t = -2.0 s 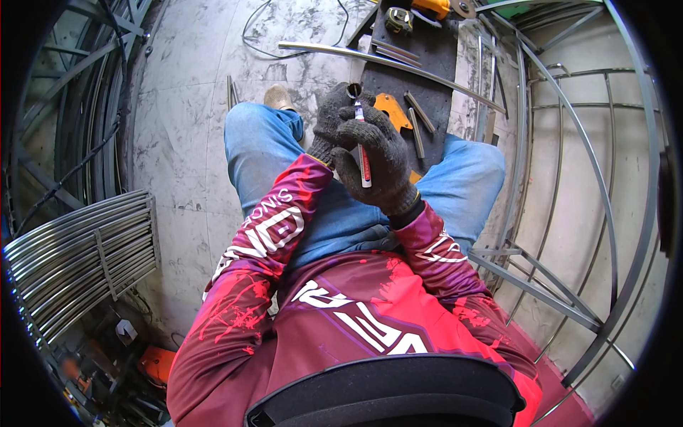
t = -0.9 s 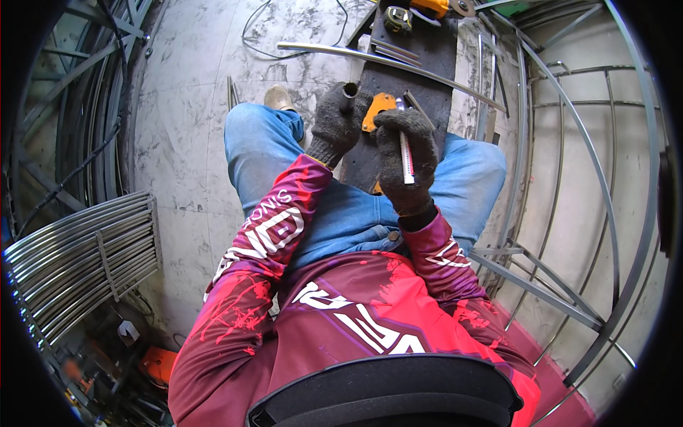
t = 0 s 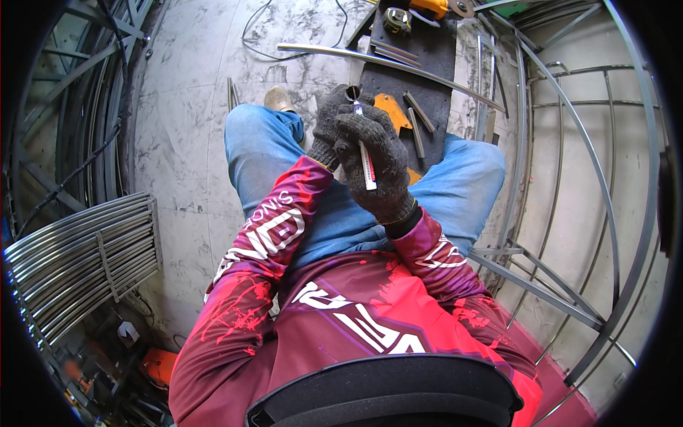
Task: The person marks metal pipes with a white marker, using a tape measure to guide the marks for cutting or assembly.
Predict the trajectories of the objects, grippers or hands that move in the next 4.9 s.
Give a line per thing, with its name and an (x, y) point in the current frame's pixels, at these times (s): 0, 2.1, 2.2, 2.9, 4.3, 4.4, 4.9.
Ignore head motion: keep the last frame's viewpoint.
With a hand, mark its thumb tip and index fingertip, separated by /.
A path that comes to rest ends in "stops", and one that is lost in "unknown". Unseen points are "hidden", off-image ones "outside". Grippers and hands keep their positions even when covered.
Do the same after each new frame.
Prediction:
white and red marker: (364, 152) (361, 147) (361, 147) (361, 147) (391, 150) (387, 159) (379, 175)
curved steel pipe: (352, 98) (353, 96) (353, 96) (353, 95) (332, 191) (329, 202) (322, 217)
left hand: (364, 108)/(363, 102) (362, 106)/(362, 101) (361, 106)/(362, 101) (363, 106)/(363, 101) (355, 183)/(357, 170) (351, 192)/(352, 180) (351, 203)/(350, 185)
right hand: (343, 144)/(343, 121) (339, 136)/(342, 115) (339, 136)/(341, 116) (338, 137)/(342, 118) (370, 160)/(364, 144) (366, 173)/(359, 157) (349, 199)/(353, 187)

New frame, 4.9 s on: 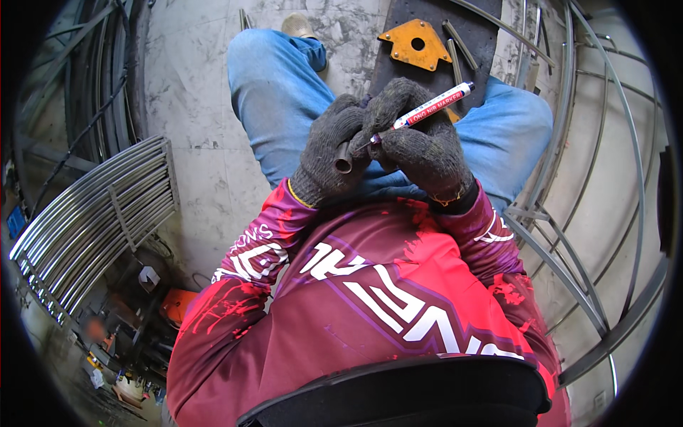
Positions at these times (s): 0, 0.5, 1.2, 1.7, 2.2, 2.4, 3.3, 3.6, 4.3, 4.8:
white and red marker: (420, 113) (414, 108) (400, 116) (398, 114) (396, 115) (394, 113) stops
curved steel pipe: (345, 158) (334, 147) (331, 157) (328, 157) stops
left hand: (382, 143)/(382, 121) (371, 127)/(371, 114) (371, 137)/(369, 116) (369, 137)/(365, 116) (368, 136)/(361, 116) stops
right hand: (380, 141)/(385, 125) (378, 131)/(375, 115) (354, 145)/(358, 123) (351, 147)/(357, 125) (349, 145)/(356, 124) stops

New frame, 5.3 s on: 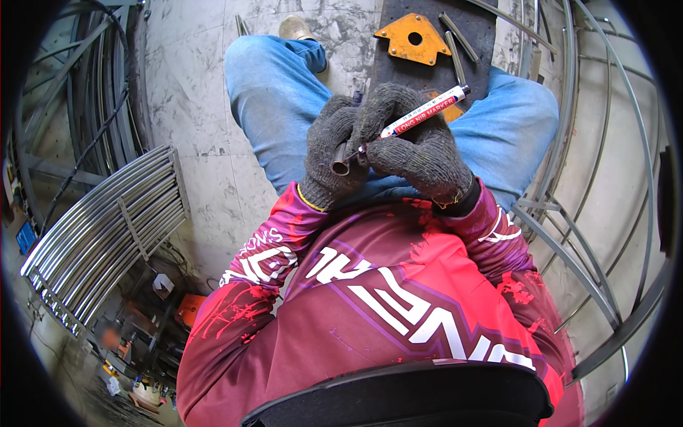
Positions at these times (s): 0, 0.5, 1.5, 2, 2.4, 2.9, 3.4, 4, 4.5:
white and red marker: (412, 120) (469, 85) (569, 117) (565, 113) (563, 112) (561, 110) (559, 108) (557, 107) (554, 104)
curved steel pipe: (341, 161) (345, 139) outside outside outside outside stops
left hand: (382, 137)/(373, 118) (373, 120)/(373, 107) outside outside outside outside stops
right hand: (372, 153)/(369, 131) (435, 86)/(431, 76) (554, 88)/(558, 83) (549, 85)/(555, 79) unknown

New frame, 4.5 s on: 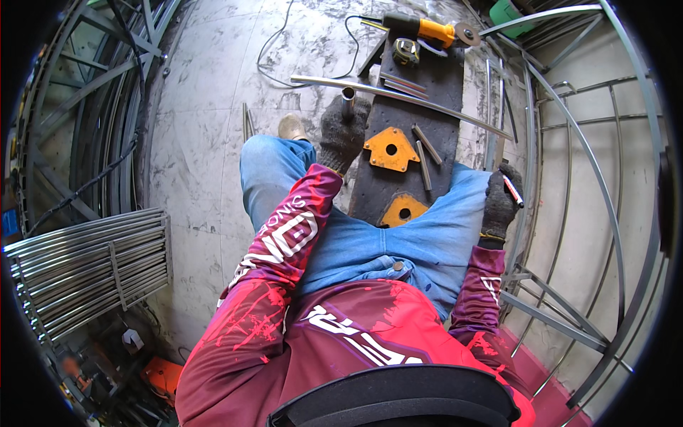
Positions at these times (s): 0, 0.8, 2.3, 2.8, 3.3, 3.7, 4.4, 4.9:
white and red marker: (511, 189) (508, 188) (398, 197) (400, 197) (403, 198) (406, 198) (495, 177) (491, 173)
curved steel pipe: (348, 106) (349, 107) hidden hidden (370, 150) (358, 126) (341, 91) (341, 90)
right hand: (497, 173)/(500, 167) (495, 173)/(498, 167) (366, 169)/(381, 162) (366, 171)/(383, 162) (371, 169)/(384, 163) (375, 171)/(389, 165) (482, 159)/(488, 157) (477, 157)/(480, 153)

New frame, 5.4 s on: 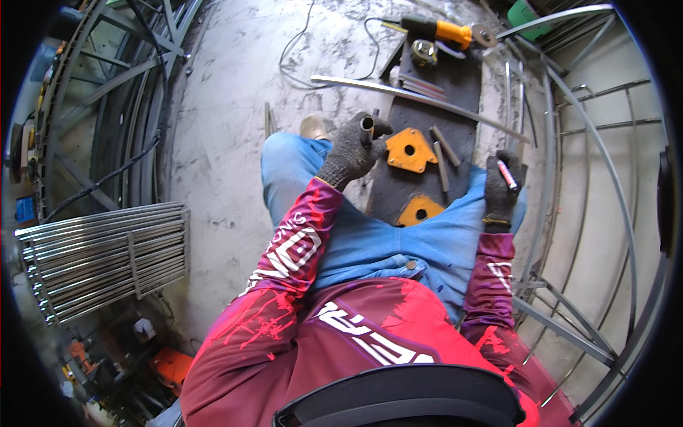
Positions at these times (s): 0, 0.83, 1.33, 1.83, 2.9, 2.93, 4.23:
white and red marker: (506, 174) (510, 172) (526, 173) (540, 204) (539, 201) (539, 201) (507, 178)
curved steel pipe: (366, 133) (322, 166) (342, 98) (472, 93) (427, 88) (426, 88) (419, 88)
left hand: (380, 141)/(382, 128) (326, 167)/(327, 157) (368, 81)/(370, 85) (515, 122)/(508, 108) (468, 127)/(484, 102) (466, 125)/(481, 100) (326, 182)/(331, 170)
right hand: (492, 158)/(496, 154) (493, 158)/(496, 151) (510, 150)/(514, 147) (538, 173)/(541, 174) (538, 173)/(539, 173) (538, 173)/(539, 173) (482, 155)/(488, 148)

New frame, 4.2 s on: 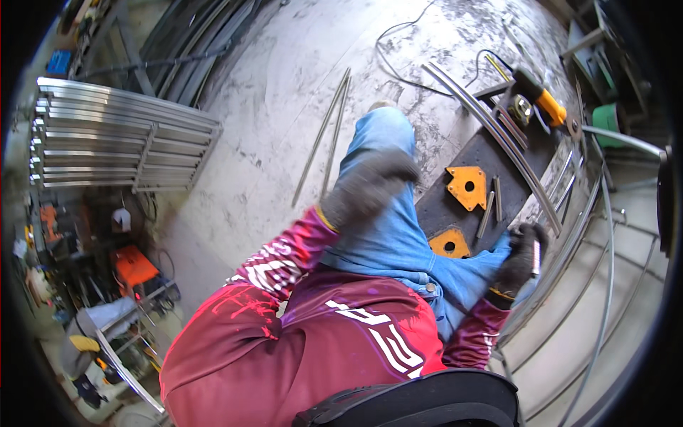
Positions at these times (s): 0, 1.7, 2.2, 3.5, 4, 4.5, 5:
white and red marker: (536, 257) (484, 241) (495, 227) (539, 300) (537, 291) (527, 283) (527, 282)
curved steel pipe: (336, 133) (336, 133) (336, 133) (335, 146) (340, 137) (328, 22) (430, 85)
left hand: (404, 183)/(414, 176) (456, 268)/(458, 260) (466, 243)/(470, 226) (336, 157)/(328, 151) (345, 142)/(341, 144) (356, 15)/(355, 27) (448, 76)/(445, 81)
right hand: (527, 228)/(534, 224) (480, 222)/(483, 234) (485, 209)/(488, 221) (546, 287)/(554, 286) (538, 282)/(547, 280) (527, 274)/(538, 274) (525, 272)/(537, 272)

